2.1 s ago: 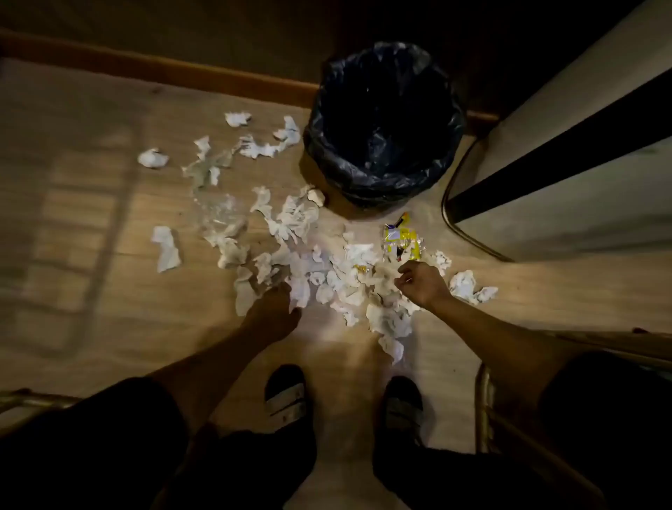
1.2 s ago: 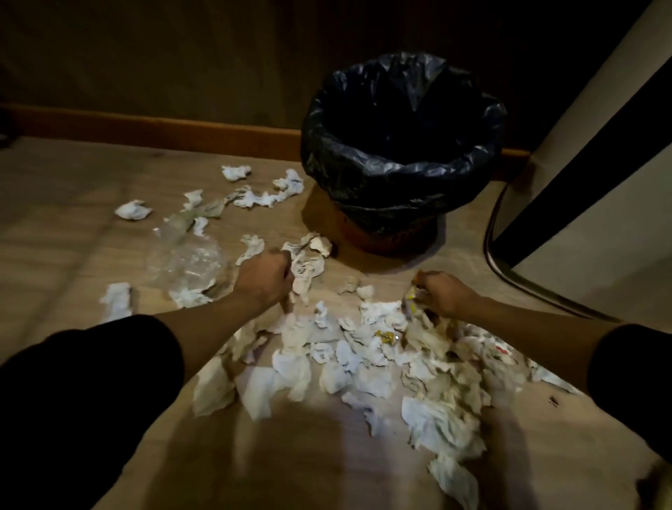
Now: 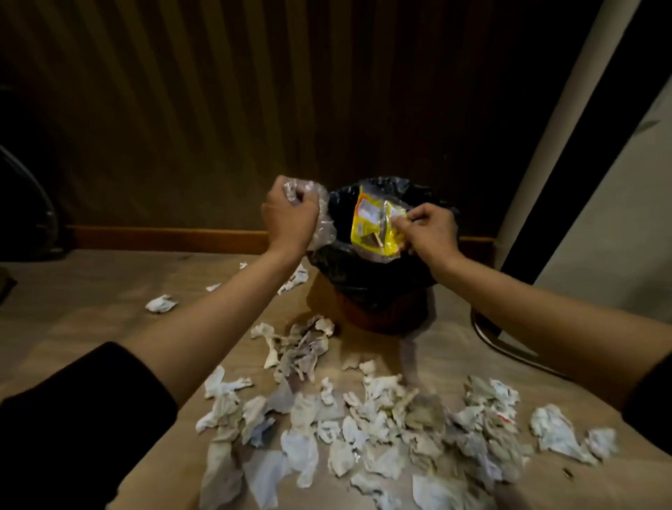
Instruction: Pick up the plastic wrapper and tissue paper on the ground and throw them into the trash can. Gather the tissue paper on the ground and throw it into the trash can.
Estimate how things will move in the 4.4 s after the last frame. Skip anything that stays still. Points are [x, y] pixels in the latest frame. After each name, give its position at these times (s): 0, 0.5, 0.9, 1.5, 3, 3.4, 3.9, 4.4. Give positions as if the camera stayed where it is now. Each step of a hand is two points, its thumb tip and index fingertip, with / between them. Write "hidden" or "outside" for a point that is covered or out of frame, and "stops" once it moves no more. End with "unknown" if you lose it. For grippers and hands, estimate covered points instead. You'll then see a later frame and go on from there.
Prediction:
yellow plastic wrapper: [377, 223] [410, 234] hidden hidden hidden hidden hidden hidden
clear plastic wrapper: [317, 213] [382, 221] [380, 232] stops
crumpled white tissue wad: [565, 434] [565, 434] [565, 434] [565, 434] [524, 409] [505, 427] [521, 420] [519, 409]
crumpled white tissue bunch: [481, 433] [481, 433] [481, 433] [481, 433] [477, 443] [473, 439] [478, 455] [471, 403]
left hand: [307, 192]/[307, 197] [388, 193]/[367, 200] [438, 306]/[443, 300] [495, 393]/[503, 386] [471, 403]/[491, 388] [476, 413]/[484, 396] [484, 464]/[483, 423] [477, 397]/[478, 384]
right hand: [393, 219]/[406, 222] [442, 221]/[453, 215] [513, 326]/[514, 333] [596, 455]/[595, 432] [509, 411]/[537, 415] [513, 439]/[501, 421] [529, 439]/[515, 401] [531, 411]/[527, 397]

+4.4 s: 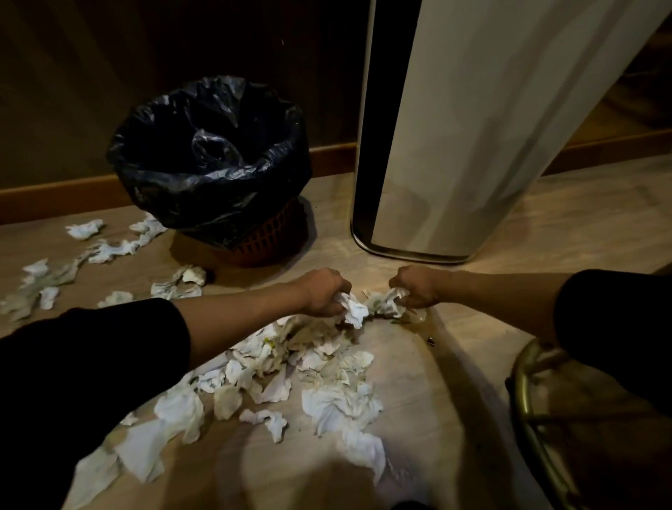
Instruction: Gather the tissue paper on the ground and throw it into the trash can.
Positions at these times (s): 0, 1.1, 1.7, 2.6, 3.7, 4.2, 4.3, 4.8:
crumpled white tissue bunch: [353, 309] [213, 162] stops
large white tissue bunch: [341, 403] [341, 403] [341, 403] [342, 406] hidden hidden [361, 395] [356, 371]
ragged white tissue bunch: hidden [297, 346] [297, 346] [316, 319] [299, 358] [329, 380] [331, 364] [294, 348]
left hand: [345, 306]/[348, 293] [173, 119]/[155, 88] [312, 298]/[316, 287] [305, 314]/[326, 296] [296, 361]/[294, 358] [323, 374]/[355, 351] [322, 366]/[345, 342] [285, 342]/[287, 316]
right hand: [395, 302]/[394, 291] [232, 110]/[254, 111] [370, 281]/[373, 276] [367, 394]/[353, 380] unknown

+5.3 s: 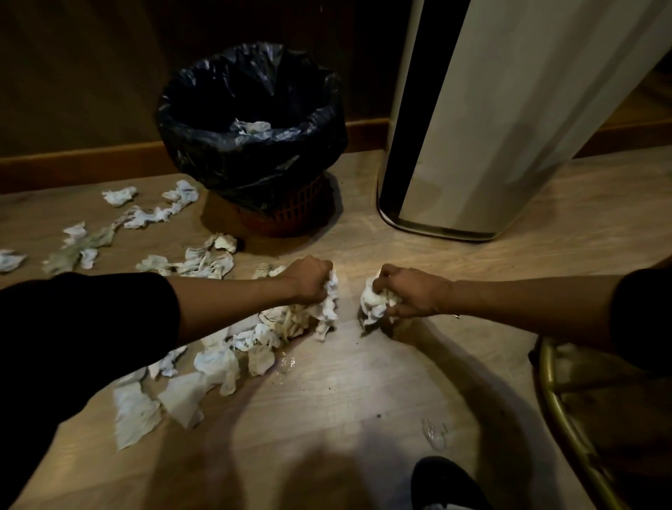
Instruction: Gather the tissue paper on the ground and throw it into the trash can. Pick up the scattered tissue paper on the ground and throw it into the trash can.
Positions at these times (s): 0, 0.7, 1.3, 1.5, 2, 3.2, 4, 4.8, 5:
large white tissue bunch: [376, 301] [310, 84] [237, 122] hidden hidden hidden hidden hidden hidden
ragged white tissue bunch: [326, 303] [280, 171] [231, 42] [246, 127] stops
small white tissue scraps: hidden [335, 267] [335, 267] [335, 267] [335, 267] [380, 278] [416, 290] [460, 313] [457, 315]
small wad of tissue and foil: hidden [295, 307] [295, 307] [295, 307] [295, 307] [326, 298] [341, 313] [359, 323] [369, 331]
left hand: [322, 287]/[323, 280] [282, 144]/[266, 142] [213, 19]/[199, 10] [243, 80]/[229, 63] [293, 237]/[293, 231] [326, 293]/[325, 285] [342, 312]/[341, 301] [361, 322]/[360, 311] [372, 331]/[373, 319]
right hand: [386, 314]/[378, 293] [305, 86]/[306, 76] [338, 87]/[328, 87] [357, 148]/[352, 152] [363, 254]/[356, 246] [383, 280]/[379, 273] [414, 296]/[417, 292] [453, 316]/[451, 308] [459, 318]/[454, 316]

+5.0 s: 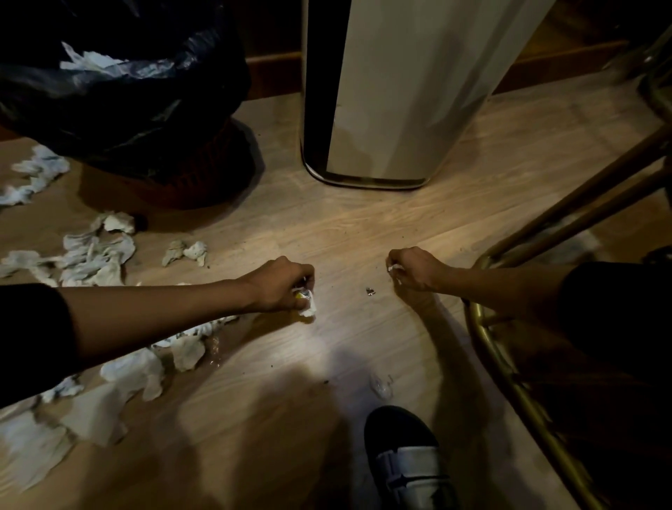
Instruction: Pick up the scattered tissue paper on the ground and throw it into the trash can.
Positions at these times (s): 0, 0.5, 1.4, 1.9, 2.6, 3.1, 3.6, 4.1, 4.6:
small white tissue scraps: [394, 269] [419, 295] [411, 297] [374, 292] [395, 257] [428, 312] [427, 283] [267, 132] outside
small wad of tissue and foil: [304, 302] [371, 394] [374, 376] [294, 293] [276, 285] [286, 299] [269, 293] [225, 196] outside
left hand: [308, 301]/[309, 288] [381, 382]/[409, 376] [382, 374]/[376, 368] [291, 284]/[290, 287] [275, 281]/[275, 276] [280, 292]/[280, 287] [270, 283]/[269, 281] [227, 188]/[227, 186] outside
right hand: [397, 271]/[392, 269] [417, 297]/[415, 296] [407, 298]/[405, 294] [377, 293]/[372, 290] [396, 261]/[392, 257] [431, 314]/[420, 309] [424, 281]/[426, 280] [272, 135]/[278, 137] outside

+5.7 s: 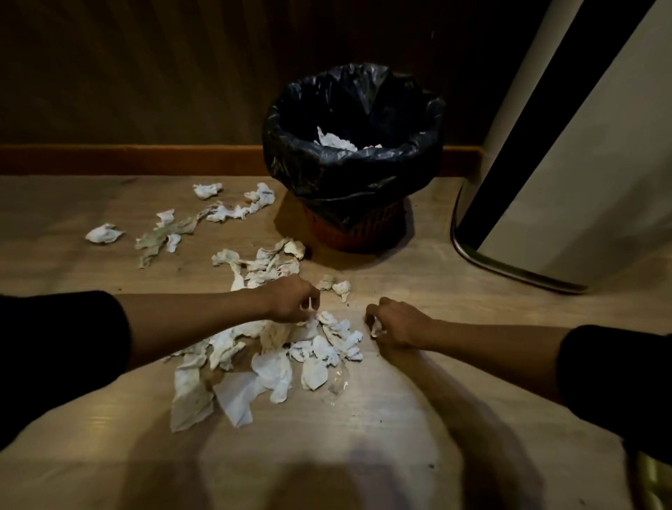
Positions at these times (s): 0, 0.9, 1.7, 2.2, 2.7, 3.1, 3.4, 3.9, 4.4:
white and beige tissue wad: [338, 338] [333, 376] [319, 329] [327, 286] [354, 307] [370, 305] [380, 218] [381, 101] [375, 141]
bunch of white tissue sheets: [256, 384] [256, 384] [270, 377] [305, 364] [318, 418] [323, 362] [337, 241] [335, 88] [342, 142]
left hand: [310, 315]/[315, 306] [295, 323]/[296, 310] [270, 386]/[291, 342] [304, 345]/[312, 328] [305, 415]/[354, 410] [316, 359]/[328, 344] [335, 246]/[338, 228] [328, 63]/[322, 61] [341, 112]/[342, 96]
right hand: [378, 335]/[371, 323] [344, 379]/[321, 357] [321, 333]/[316, 325] [337, 295]/[317, 273] [358, 312]/[349, 300] [373, 308]/[369, 295] [374, 229]/[368, 213] [386, 90]/[395, 75] [403, 137]/[397, 142]

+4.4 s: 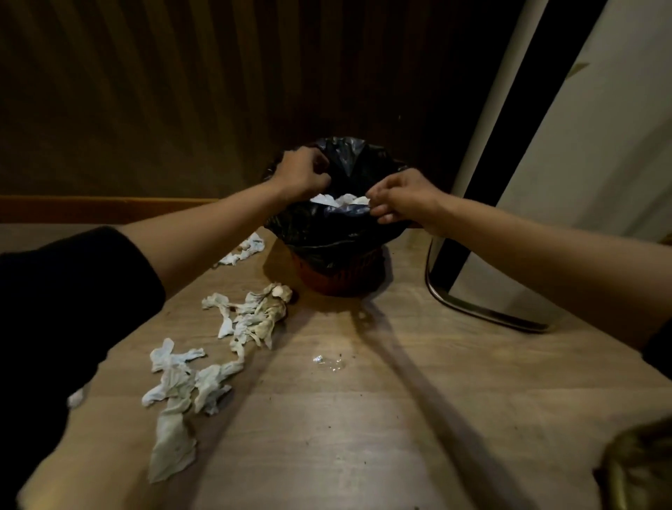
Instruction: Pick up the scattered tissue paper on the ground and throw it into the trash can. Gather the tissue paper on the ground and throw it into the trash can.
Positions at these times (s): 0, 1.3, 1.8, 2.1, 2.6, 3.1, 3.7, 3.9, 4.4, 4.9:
crumpled stained tissue bunch: [175, 380] [175, 380] [175, 406] [178, 414] [193, 387] [180, 381] [185, 383] [191, 382] [236, 354] [209, 380]
twisted white tissue bunch: [213, 385] hidden [203, 388] [207, 404] [257, 372] [267, 362] [275, 385] [274, 385] [283, 315] [280, 310]
left hand: [326, 177]/[326, 164] [213, 391]/[212, 382] [162, 470]/[165, 430] [170, 446]/[165, 438] [177, 403]/[171, 399] [169, 400]/[165, 360] [176, 392]/[173, 362] [182, 383]/[179, 366] [233, 349]/[227, 336] [201, 376]/[201, 360]
right hand: [376, 197]/[371, 201] [320, 365]/[322, 365] [217, 389]/[218, 383] [221, 407]/[222, 403] [258, 364]/[246, 340] [272, 348]/[268, 342] [287, 387]/[267, 374] [286, 382]/[276, 373] [289, 318]/[287, 294] [287, 312]/[280, 294]

